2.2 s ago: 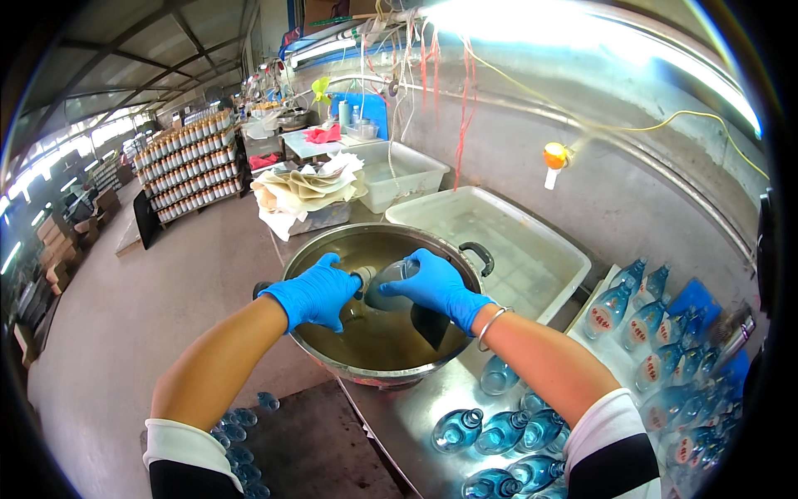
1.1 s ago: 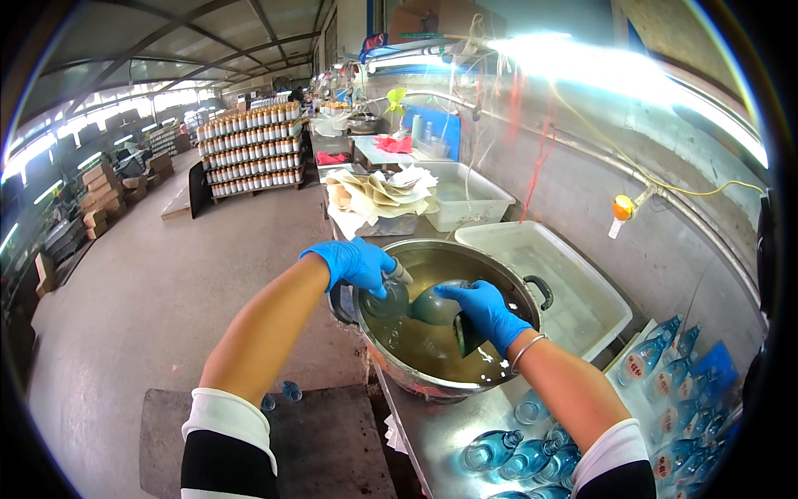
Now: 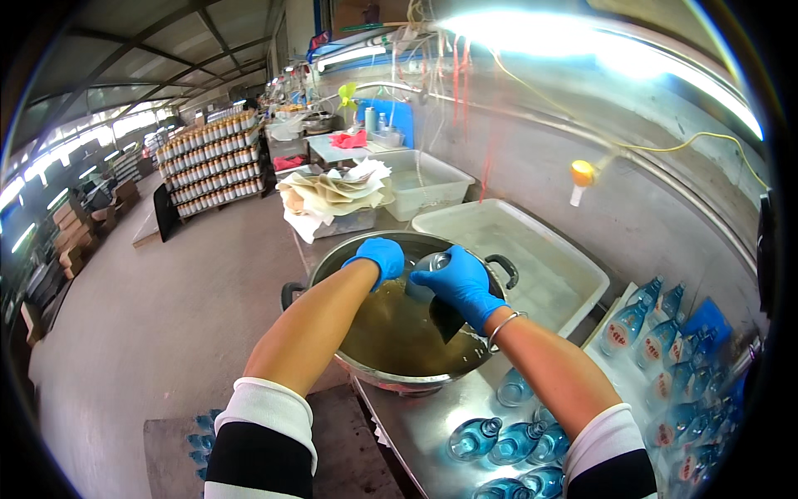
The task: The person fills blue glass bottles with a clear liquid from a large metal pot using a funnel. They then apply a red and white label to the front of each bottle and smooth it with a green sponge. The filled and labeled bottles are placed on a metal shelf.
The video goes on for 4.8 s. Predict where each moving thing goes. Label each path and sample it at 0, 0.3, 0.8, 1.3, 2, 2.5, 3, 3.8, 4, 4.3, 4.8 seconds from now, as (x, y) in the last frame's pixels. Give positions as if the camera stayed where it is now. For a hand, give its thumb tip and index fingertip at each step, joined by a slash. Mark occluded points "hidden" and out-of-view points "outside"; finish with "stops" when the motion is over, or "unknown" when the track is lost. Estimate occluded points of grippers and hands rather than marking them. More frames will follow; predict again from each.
blue glass bottle: (426, 277) (453, 276) (462, 278) (469, 263) (503, 265) (468, 293) (451, 327) (528, 319) (515, 316) (591, 329) outside
blue glass bottle: (400, 283) (415, 281) (423, 276) (430, 270) (423, 264) (422, 247) (427, 264) (396, 288) (404, 281) (404, 297) (415, 315)
green scraper pad: (446, 318) (470, 322) (477, 329) (489, 314) (525, 321) (507, 355) (506, 377) (567, 388) (542, 387) (597, 381) outside
left hand: (389, 267)/(387, 265) (405, 264)/(398, 262) (423, 259)/(420, 258) (427, 287)/(429, 261) (420, 285)/(419, 246) (406, 229)/(402, 223) (434, 237)/(443, 243) (440, 311)/(432, 284) (400, 257)/(438, 261) (399, 274)/(442, 275) (383, 282)/(447, 294)
right hand: (417, 276)/(444, 260) (440, 284)/(468, 262) (447, 290)/(470, 264) (460, 273)/(483, 247) (494, 275)/(518, 247) (466, 312)/(486, 256) (452, 354)/(470, 244) (520, 349)/(544, 275) (507, 341)/(543, 286) (627, 315)/(587, 310) outside

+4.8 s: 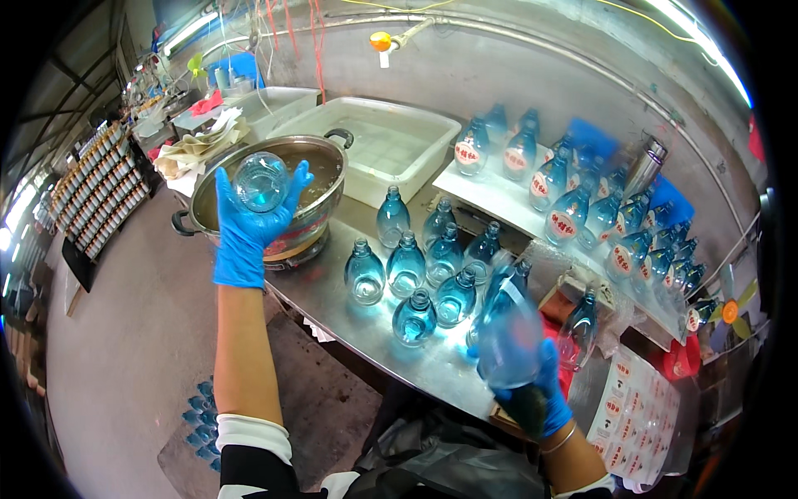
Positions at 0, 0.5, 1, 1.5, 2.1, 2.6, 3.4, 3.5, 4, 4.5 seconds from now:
blue glass bottle: (509, 334) (458, 350) (441, 349) (441, 349) (460, 346) (303, 308) (297, 278) stops
blue glass bottle: (262, 182) (285, 183) (313, 179) (299, 153) (308, 151) (323, 152) (312, 139) (304, 134) (277, 146) (262, 136)
green scraper pad: (524, 407) (463, 328) (396, 244) (344, 180) (352, 155) (363, 166) (363, 155) (357, 157) (472, 244) hidden
left hand: (225, 163)/(285, 161) (244, 175)/(300, 156) (264, 175)/(314, 153) (276, 207)/(315, 204) (484, 364)/(449, 331) (343, 313)/(295, 289) (322, 185)/(269, 146) (321, 165)/(280, 131) (303, 152)/(265, 135) (290, 158)/(259, 119)
right hand: (541, 348)/(495, 328) (437, 369)/(475, 333) (345, 226)/(346, 142) (282, 138)/(303, 132) (302, 106)/(321, 114) (319, 112)/(340, 124) (299, 117)/(311, 117) (285, 122)/(299, 120) (382, 215)/(388, 200) (370, 249)/(368, 238)

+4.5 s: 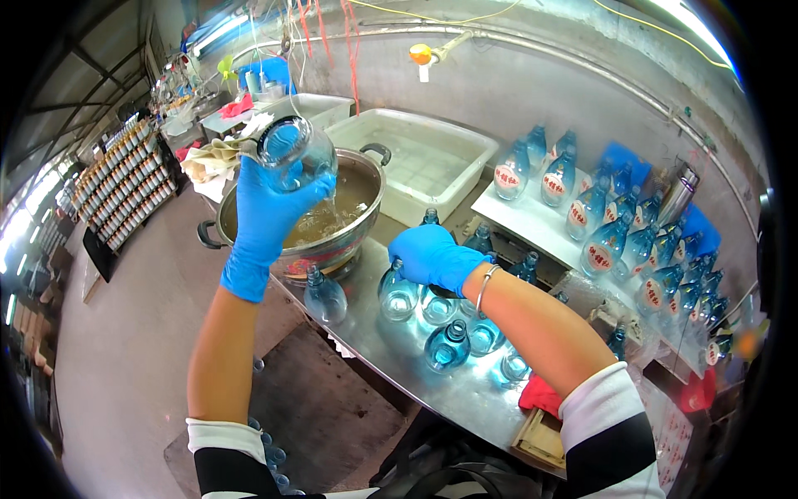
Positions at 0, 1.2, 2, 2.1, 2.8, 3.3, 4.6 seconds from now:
blue glass bottle: (297, 155) (291, 148) (326, 158) (313, 153) (358, 279) (367, 291) (367, 291)
blue glass bottle: (398, 293) (408, 247) stops
blue glass bottle: (514, 366) (514, 366) (492, 414) (480, 415) (379, 333) (403, 338) (419, 338)
left hand: (327, 181)/(293, 135) (302, 152)/(293, 131) (345, 173)/(314, 144) (336, 162)/(305, 139) (384, 291)/(380, 289) (405, 286)/(421, 252) (587, 413)/(593, 350)
right hand: (403, 274)/(401, 262) (610, 350)/(604, 355) (471, 437)/(493, 384) (461, 442)/(481, 386) (359, 354)/(405, 315) (364, 387)/(384, 350) (589, 390)/(612, 361)

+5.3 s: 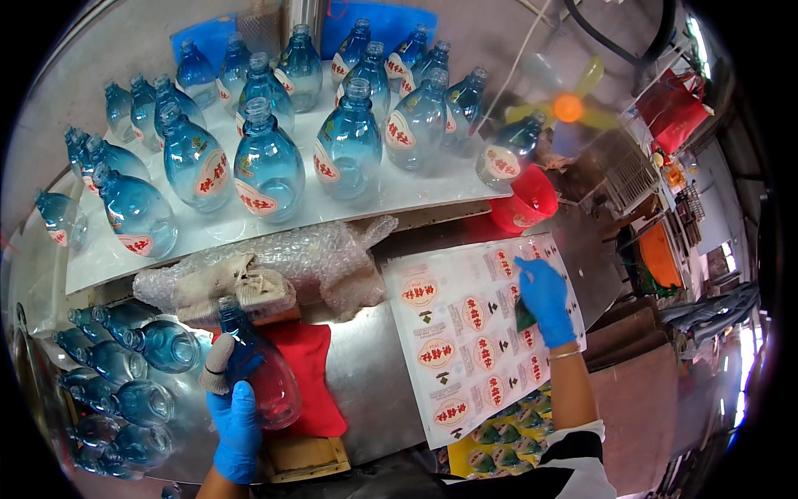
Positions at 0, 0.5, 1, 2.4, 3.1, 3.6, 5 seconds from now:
blue glass bottle: (259, 371) (261, 370) (258, 370) (244, 382) (258, 371) stops
green scraper pad: (525, 314) (467, 347) (457, 293) (339, 478) (336, 441) (333, 446) (348, 421)
red and white label: (418, 293) (418, 293) (419, 291) (271, 387) (272, 374) (268, 375) (265, 360)
left hand: (243, 385)/(223, 338) (242, 386)/(213, 330) (248, 384)/(214, 328) (257, 383)/(252, 364) (208, 341)/(201, 318) (239, 332)/(253, 324) (258, 401)/(234, 341)
right hand: (524, 273)/(518, 260) (464, 301)/(455, 275) (421, 274)/(430, 245) (305, 435)/(299, 416) (288, 407)/(297, 342) (280, 405)/(294, 340) (291, 384)/(291, 335)

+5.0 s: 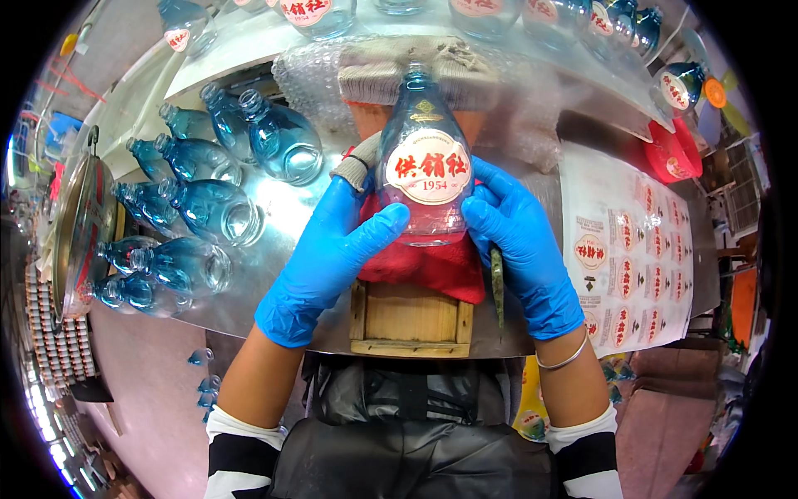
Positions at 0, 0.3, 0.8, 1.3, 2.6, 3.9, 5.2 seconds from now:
blue glass bottle: (424, 166) (424, 164) (435, 169) (433, 170) (424, 175) (434, 185) (433, 175)
green scraper pad: (496, 284) (532, 235) (503, 259) (450, 285) (491, 265) (519, 258) (450, 53)
red and white label: (429, 167) (428, 169) (445, 174) (446, 175) (424, 193) (439, 210) (440, 198)
left hand: (405, 210)/(388, 144) (418, 249)/(372, 133) (446, 257)/(350, 134) (443, 248)/(340, 136) (366, 194)/(374, 157) (449, 126)/(439, 151) (394, 162)/(409, 139)
right hand: (454, 204)/(457, 162) (538, 155)/(496, 163) (511, 284)/(496, 277) (475, 316)/(435, 313) (511, 282)/(507, 256) (487, 180)/(489, 194) (484, 55)/(478, 9)

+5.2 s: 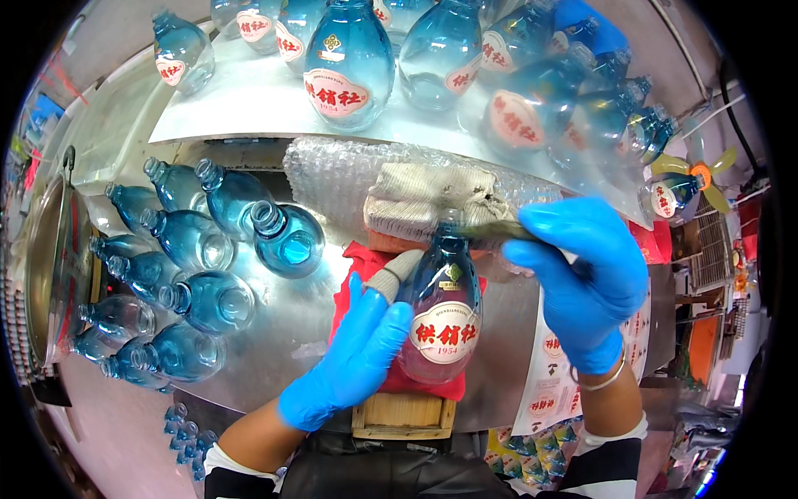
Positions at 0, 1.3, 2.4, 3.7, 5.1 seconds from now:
green scraper pad: (496, 232) (488, 378) (474, 373) (515, 290) (473, 368)
red and white label: (445, 333) (438, 323) (446, 317) (439, 317) (445, 309)
left hand: (412, 305)/(417, 257) (409, 325)/(390, 247) (443, 371)/(410, 285) (436, 360)/(480, 328) (425, 372)/(399, 297)
right hand: (525, 235)/(541, 197) (468, 315)/(474, 319) (483, 388)/(482, 390) (545, 272)/(525, 265) (484, 390)/(475, 394)

